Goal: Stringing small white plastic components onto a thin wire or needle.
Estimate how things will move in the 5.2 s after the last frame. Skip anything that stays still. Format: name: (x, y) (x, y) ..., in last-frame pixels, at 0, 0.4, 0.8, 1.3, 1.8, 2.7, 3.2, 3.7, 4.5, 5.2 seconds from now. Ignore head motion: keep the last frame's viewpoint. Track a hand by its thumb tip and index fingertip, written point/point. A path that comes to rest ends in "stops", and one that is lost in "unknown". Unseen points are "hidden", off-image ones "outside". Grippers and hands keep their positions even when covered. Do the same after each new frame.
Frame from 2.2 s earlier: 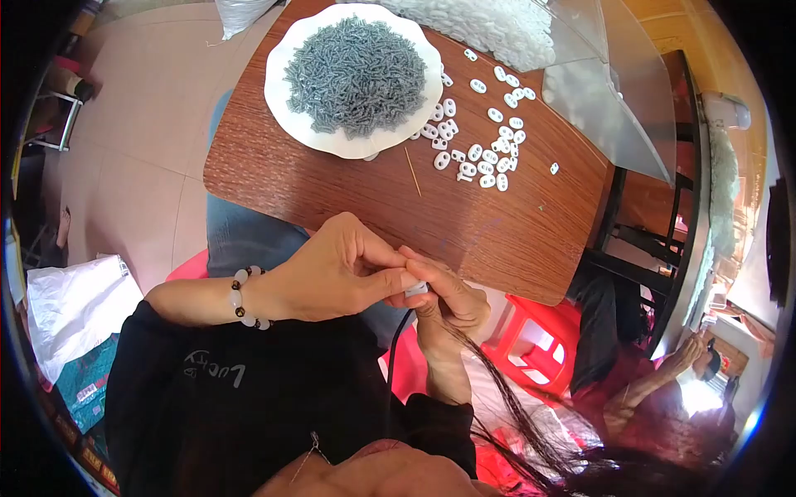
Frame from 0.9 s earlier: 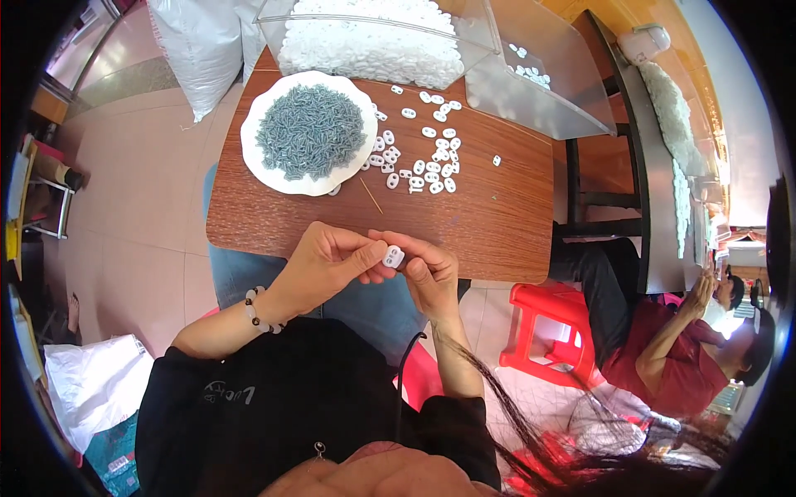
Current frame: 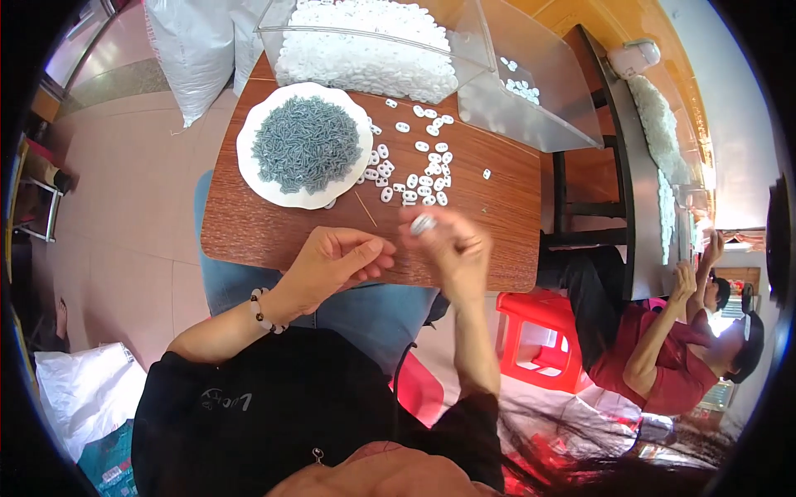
small white plastic insert: hidden hidden hidden hidden hidden (448, 237) (436, 230) (427, 229) hidden hidden
white oval two-hole plastic shell: hidden hidden hidden (436, 167) (409, 194) (402, 221) stops
left hand: (381, 241)/(393, 253) (355, 236)/(358, 253) (356, 237)/(357, 254) (306, 167)/(308, 154) (407, 212)/(406, 190) (390, 231)/(390, 220) (322, 176)/(322, 163) (311, 161)/(313, 156) (315, 168)/(321, 161) (308, 157)/(310, 173)
right hand: (425, 228)/(418, 212) (557, 102)/(562, 107) (447, 173)/(441, 164) (442, 171)/(440, 163) (425, 189)/(422, 188) (426, 227)/(422, 222) (434, 230)/(431, 222) (427, 232)/(424, 225) (374, 185)/(366, 181) (331, 167)/(332, 162)

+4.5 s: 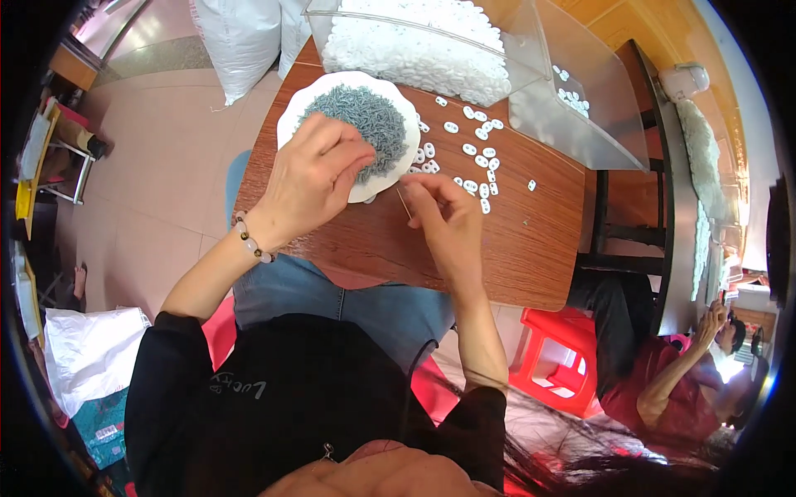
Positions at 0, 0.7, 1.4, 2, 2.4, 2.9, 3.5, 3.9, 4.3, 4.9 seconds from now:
left hand: (358, 161)/(365, 155) (352, 149)/(353, 165) (412, 244)/(412, 245) (413, 255)/(410, 258) (415, 253)/(411, 256) (412, 254)/(408, 255) (413, 254)/(407, 258) (410, 254)/(405, 259) (413, 252)/(409, 255) (415, 232)/(415, 253)
right hand: (417, 185)/(409, 180) (375, 161)/(376, 157) (435, 246)/(432, 239) (439, 256)/(437, 250) (435, 254)/(433, 250) (428, 256)/(426, 254) (430, 258)/(429, 253) (426, 257)/(425, 252) (427, 256)/(426, 252) (438, 251)/(438, 246)

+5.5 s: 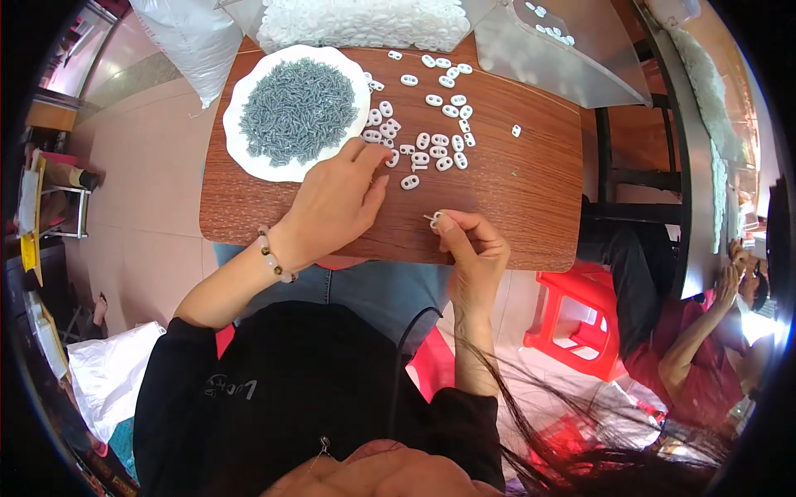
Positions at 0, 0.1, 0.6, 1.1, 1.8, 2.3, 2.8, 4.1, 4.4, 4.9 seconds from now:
small white plastic insert: (437, 221) (443, 222) (438, 224) (438, 223) (439, 220) (441, 218) (427, 224) (405, 233) (419, 228) (410, 233)
small grey spring: (428, 217) (434, 218) (430, 220) (430, 220) (431, 218) (435, 214) hidden (397, 230) (412, 221) (403, 227)
white oval two-hole plastic shell: (420, 158) (420, 158) (420, 158) (420, 158) (418, 143) (409, 153) (405, 234) (387, 220) stops
left hand: (381, 182)/(385, 162) (389, 173)/(388, 154) (401, 146)/(405, 136) (408, 159)/(417, 146) (418, 148)/(416, 139) (405, 153)/(409, 153) (400, 237)/(407, 227) (381, 220)/(395, 216) (377, 224)/(389, 218) (375, 220)/(388, 218)
right hand: (444, 221)/(443, 215) (450, 222)/(450, 216) (447, 225)/(445, 218) (447, 226)/(446, 217) (447, 221)/(446, 215) (450, 218)/(448, 212) (439, 221)/(431, 217) (420, 229)/(414, 224) (430, 229)/(427, 226) (419, 234)/(420, 231)

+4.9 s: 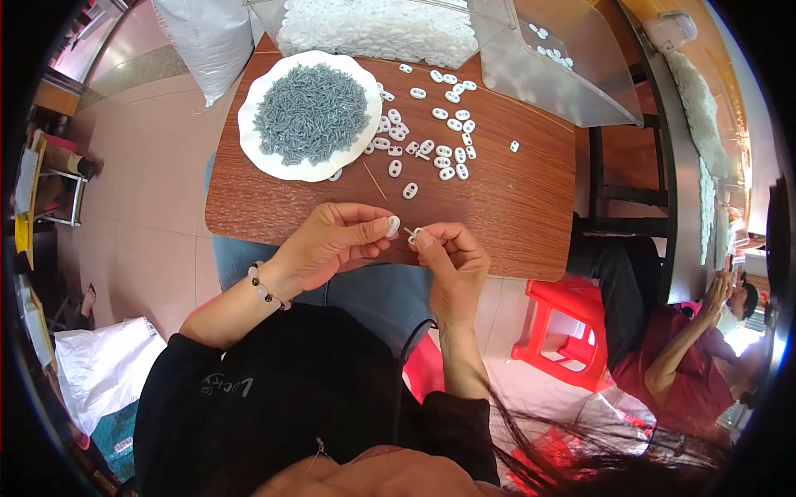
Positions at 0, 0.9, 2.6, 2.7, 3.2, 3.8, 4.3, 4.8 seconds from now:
small white plastic insert: (414, 236) (410, 237) (404, 250) (404, 250) (402, 259) (402, 265) hidden hidden
white oval two-hole plastic shell: (392, 226) (394, 224) (398, 240) (398, 239) (397, 248) (400, 260) (397, 266) (404, 262)
left hand: (382, 222)/(393, 221) (382, 222)/(393, 217) (389, 242)/(399, 236) (392, 241)/(399, 237) (390, 251)/(397, 247) (389, 264)/(394, 260) (389, 266)/(399, 259) (395, 265)/(400, 265)
right hand: (423, 237)/(424, 234) (418, 238)/(421, 237) (402, 254)/(407, 227) (400, 257)/(403, 228) (399, 266)/(395, 219) (398, 277)/(385, 239) (395, 278)/(385, 246) (397, 270)/(391, 244)

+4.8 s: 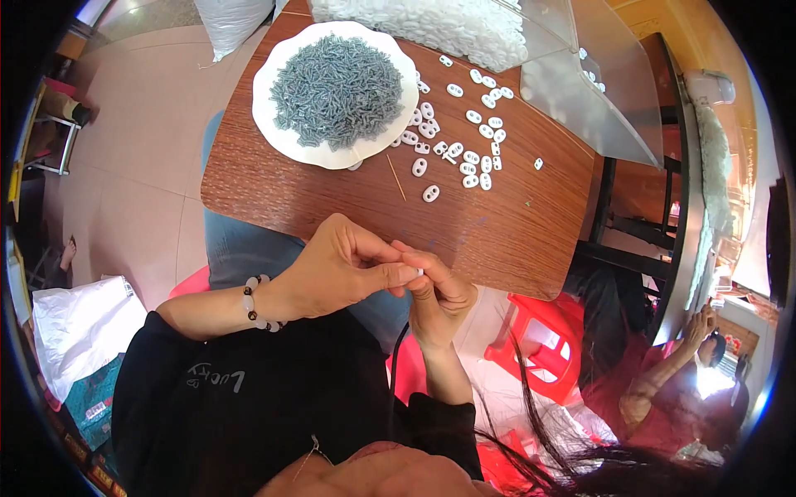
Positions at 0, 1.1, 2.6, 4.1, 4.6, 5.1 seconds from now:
white oval two-hole plastic shell: (419, 272) (424, 251) hidden hidden hidden hidden
small white plastic insert: (422, 148) (422, 148) (422, 148) (422, 148) (419, 177) (416, 212)
left hand: (411, 275)/(414, 274) (414, 246)/(422, 252) (432, 260)/(432, 269) (361, 222)/(368, 242) (377, 231)/(384, 243) (401, 238)/(404, 240)
right hand: (412, 280)/(406, 249) (432, 268)/(415, 222) (443, 259)/(429, 234) (479, 142)/(481, 137) (445, 158)/(446, 152) (423, 223)/(426, 217)

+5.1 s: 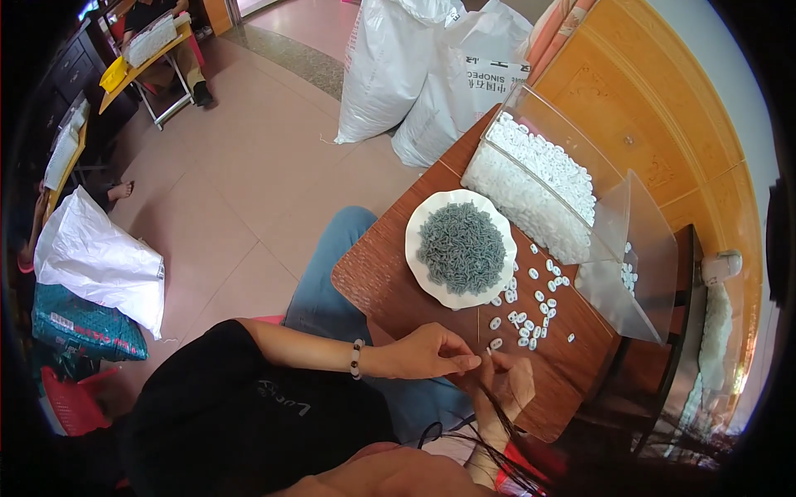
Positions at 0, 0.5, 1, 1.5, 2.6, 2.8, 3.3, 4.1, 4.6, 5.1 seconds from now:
small white plastic insert: (489, 352) (489, 365) (489, 378) (484, 378) (477, 354) (475, 355) (472, 357) (467, 360) stops
left hand: (475, 365)/(470, 368) (467, 366)/(462, 363) (469, 356)/(471, 350) (448, 258)/(448, 251) (484, 341)/(482, 343) (479, 349)/(479, 347) (468, 354)/(468, 352) (464, 350)/(462, 349) stops
right hand: (488, 360)/(493, 357) (470, 372)/(473, 367) (484, 379)/(492, 378) (481, 381)/(490, 373) (479, 355)/(480, 344) (479, 359)/(475, 354) (471, 364)/(467, 362) stops

